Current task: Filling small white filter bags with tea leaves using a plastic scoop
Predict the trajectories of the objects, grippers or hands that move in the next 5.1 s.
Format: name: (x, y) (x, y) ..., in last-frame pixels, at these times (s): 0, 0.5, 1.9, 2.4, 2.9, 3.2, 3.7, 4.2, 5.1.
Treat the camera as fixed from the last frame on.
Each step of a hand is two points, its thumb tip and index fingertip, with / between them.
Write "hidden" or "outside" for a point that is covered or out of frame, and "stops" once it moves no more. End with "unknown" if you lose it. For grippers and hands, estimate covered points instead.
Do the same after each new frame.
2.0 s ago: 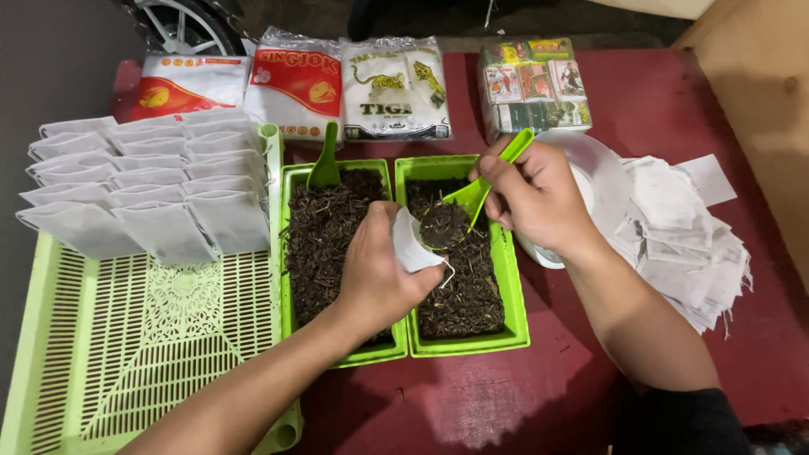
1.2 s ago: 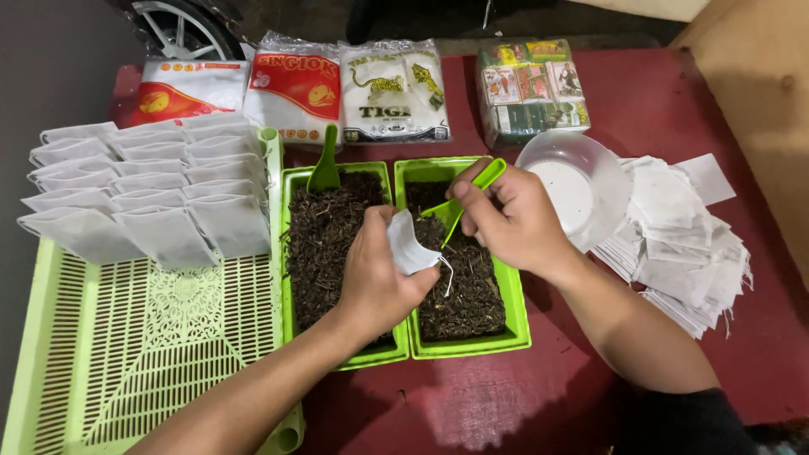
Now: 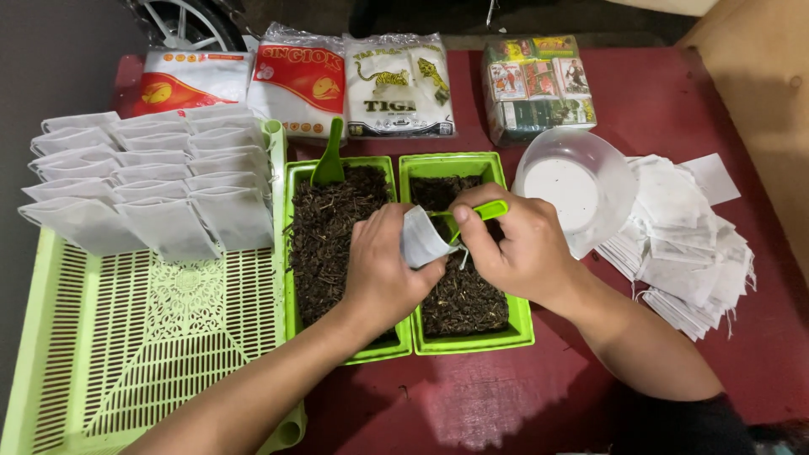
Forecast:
green plastic scoop: (450, 222) (442, 225) (432, 229) (441, 230) (471, 185) (471, 200) (466, 213) (480, 193) (487, 187)
white drawstring filter bag: (422, 240) (419, 239) (402, 239) (399, 236) (402, 235) (402, 235) (394, 236) (397, 238) (400, 240)
left hand: (437, 260)/(417, 217) (444, 256)/(412, 210) (439, 245)/(395, 207) (427, 244)/(405, 215) (425, 246)/(401, 212) (421, 243)/(402, 215) (419, 236)/(397, 213) (421, 240)/(404, 219) (428, 244)/(406, 225)
right hand: (462, 199)/(451, 211) (452, 213)/(442, 223) (456, 249)/(436, 238) (464, 266)/(446, 251) (482, 180)/(478, 173) (477, 205)/(478, 195) (467, 196)/(469, 208) (485, 159)/(487, 181) (492, 151)/(493, 170)

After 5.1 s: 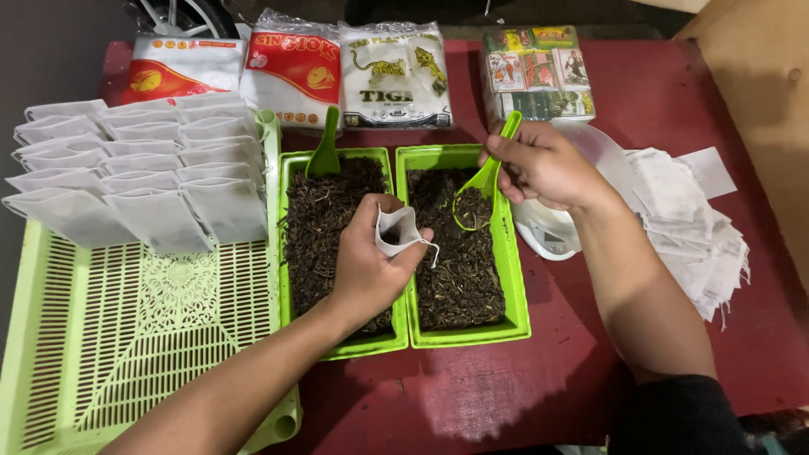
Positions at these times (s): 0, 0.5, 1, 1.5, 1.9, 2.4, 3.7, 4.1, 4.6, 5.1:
green plastic scoop: (485, 178) (494, 165) (485, 172) (467, 184) (463, 191) (451, 203) (434, 217) (446, 211) stops
white drawstring filter bag: (397, 231) (409, 231) (415, 231) (415, 232) (419, 232) (422, 234) (422, 226) (423, 230) (416, 230) (413, 232)
left hand: (425, 236)/(404, 216) (439, 243)/(411, 209) (435, 249)/(409, 189) (438, 249)/(412, 187) (443, 250)/(419, 185) (441, 250)/(425, 191) (436, 246)/(419, 187) (412, 251)/(425, 190) (414, 247)/(418, 199) (429, 247)/(418, 204)
right hand: (491, 141)/(492, 161) (504, 128)/(503, 147) (502, 137)/(497, 151) (488, 150)/(482, 166) (480, 161)/(474, 178) (464, 179)/(456, 192) (457, 194)/(444, 204) (470, 191)/(456, 197) stops

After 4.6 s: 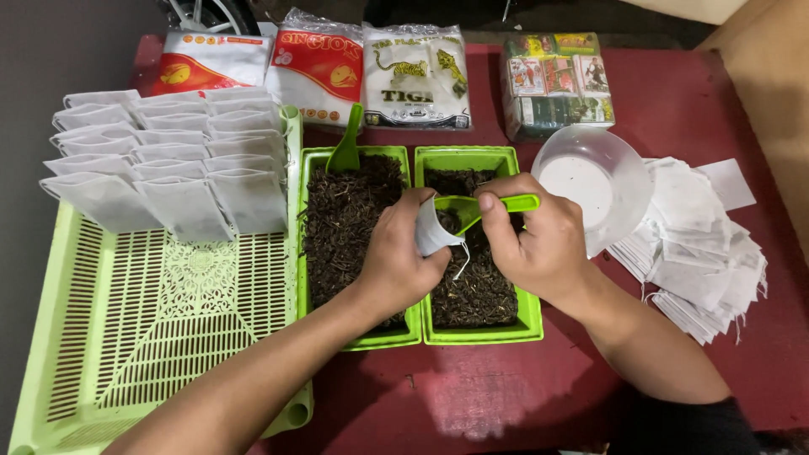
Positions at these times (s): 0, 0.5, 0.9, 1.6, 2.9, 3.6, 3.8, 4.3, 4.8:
green plastic scoop: (469, 209) (471, 209) (471, 206) (473, 210) (491, 173) (502, 166) stops
white drawstring filter bag: (432, 230) (430, 232) (429, 231) (426, 230) (415, 224) (423, 226) (446, 219) (446, 212) (455, 212)
left hand: (430, 246)/(436, 199) (445, 247)/(436, 204) (444, 244)/(436, 202) (443, 245)/(430, 204) (438, 234)/(421, 208) (449, 240)/(419, 205) (464, 259)/(437, 198) (463, 246)/(455, 230) (469, 252)/(459, 224)
right hand: (492, 191)/(476, 197) (494, 189)/(479, 198) (499, 187)/(482, 194) (495, 199)/(477, 205) (496, 163)/(510, 138) (446, 236)/(434, 224) (479, 210)/(463, 208) (474, 218)/(476, 210) (482, 215)/(467, 204)

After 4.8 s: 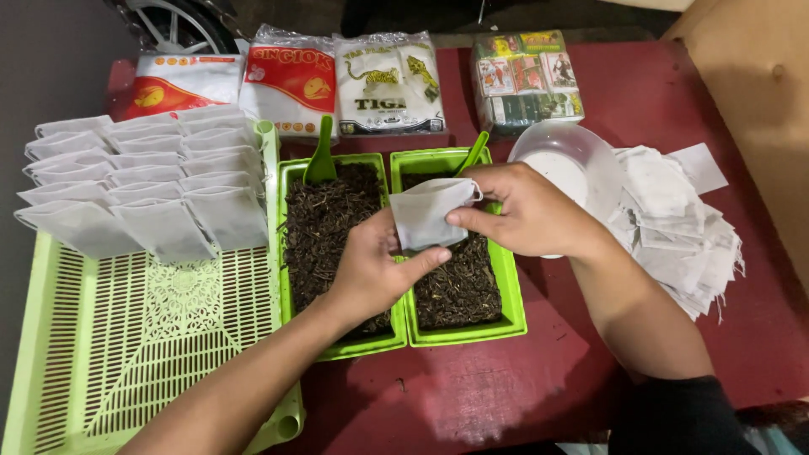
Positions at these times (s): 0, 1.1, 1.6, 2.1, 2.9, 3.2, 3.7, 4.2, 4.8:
white drawstring filter bag: (430, 214) (422, 200) (424, 203) (473, 185) (549, 200) (560, 196) (579, 199) (584, 185) (611, 163)
left hand: (446, 251)/(435, 225) (442, 244)/(427, 217) (442, 237)/(430, 213) (491, 219)/(477, 219) (541, 225)/(547, 203) (555, 221)/(554, 197) (570, 226)/(566, 205) (578, 215)/(578, 192) (600, 191)/(590, 188)
right hand: (455, 215)/(440, 205) (446, 234)/(431, 217) (443, 232)/(427, 214) (484, 217)/(479, 195) (581, 262)/(565, 255) (572, 263)/(561, 256) (590, 278)/(562, 260) (619, 251)/(629, 230) (619, 159)/(621, 147)

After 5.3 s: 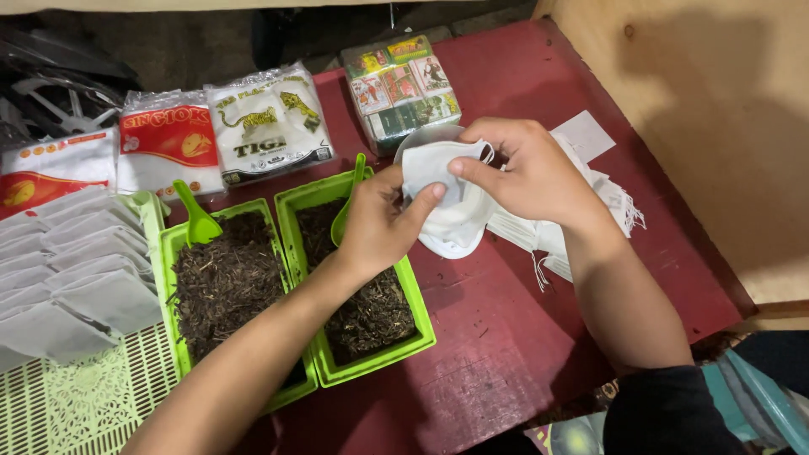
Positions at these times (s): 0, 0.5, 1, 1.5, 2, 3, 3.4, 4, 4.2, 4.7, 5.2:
white drawstring filter bag: (437, 171) (440, 157) (422, 151) (422, 151) (427, 151) (418, 158) (427, 164) (230, 291) (208, 308) stops
left hand: (446, 180)/(436, 186) (441, 183)/(421, 173) (423, 180)/(390, 112) (421, 178)/(397, 117) (415, 183)/(405, 124) (413, 165)/(415, 149) (420, 191)/(371, 103) (275, 296)/(268, 308) (256, 320)/(252, 328) (220, 334)/(203, 312) (214, 334)/(209, 335)
right hand: (452, 161)/(451, 154) (457, 147)/(450, 138) (460, 146)/(463, 89) (455, 142)/(448, 109) (445, 150)/(437, 129) (420, 133)/(422, 123) (418, 147)/(421, 139) (258, 302)/(255, 260) (225, 307)/(233, 298) (239, 312)/(215, 301) (230, 309)/(221, 306)

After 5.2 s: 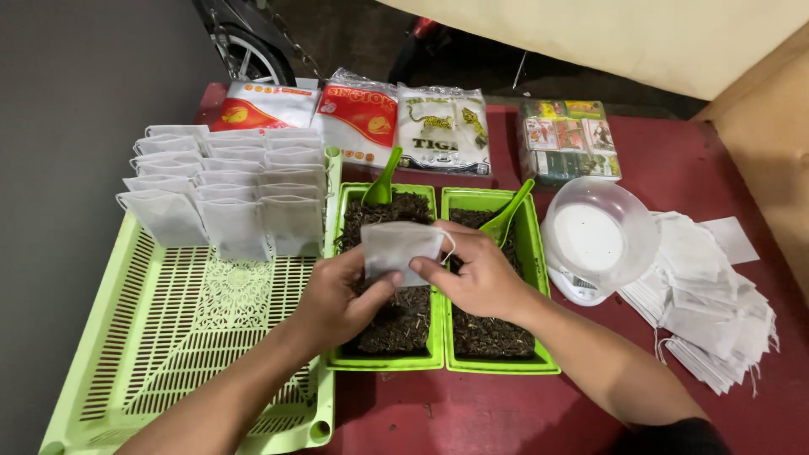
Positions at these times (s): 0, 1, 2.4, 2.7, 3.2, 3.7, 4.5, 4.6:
white drawstring filter bag: (401, 252) (394, 239) (421, 227) (429, 228) (400, 235) (408, 235) (419, 238) (418, 237)
left hand: (400, 277)/(393, 276) (391, 266)/(389, 262) (397, 247)/(377, 255) (434, 276)/(407, 233) (412, 280)/(408, 246) (416, 274)/(415, 256) (422, 276)/(417, 248) (418, 277)/(416, 259)
right hand: (416, 262)/(408, 256) (458, 243)/(456, 250) (430, 235)/(430, 235) (422, 246)/(427, 243) (432, 243)/(444, 233) (419, 256)/(410, 232) (428, 263)/(419, 242) (432, 259)/(417, 238)

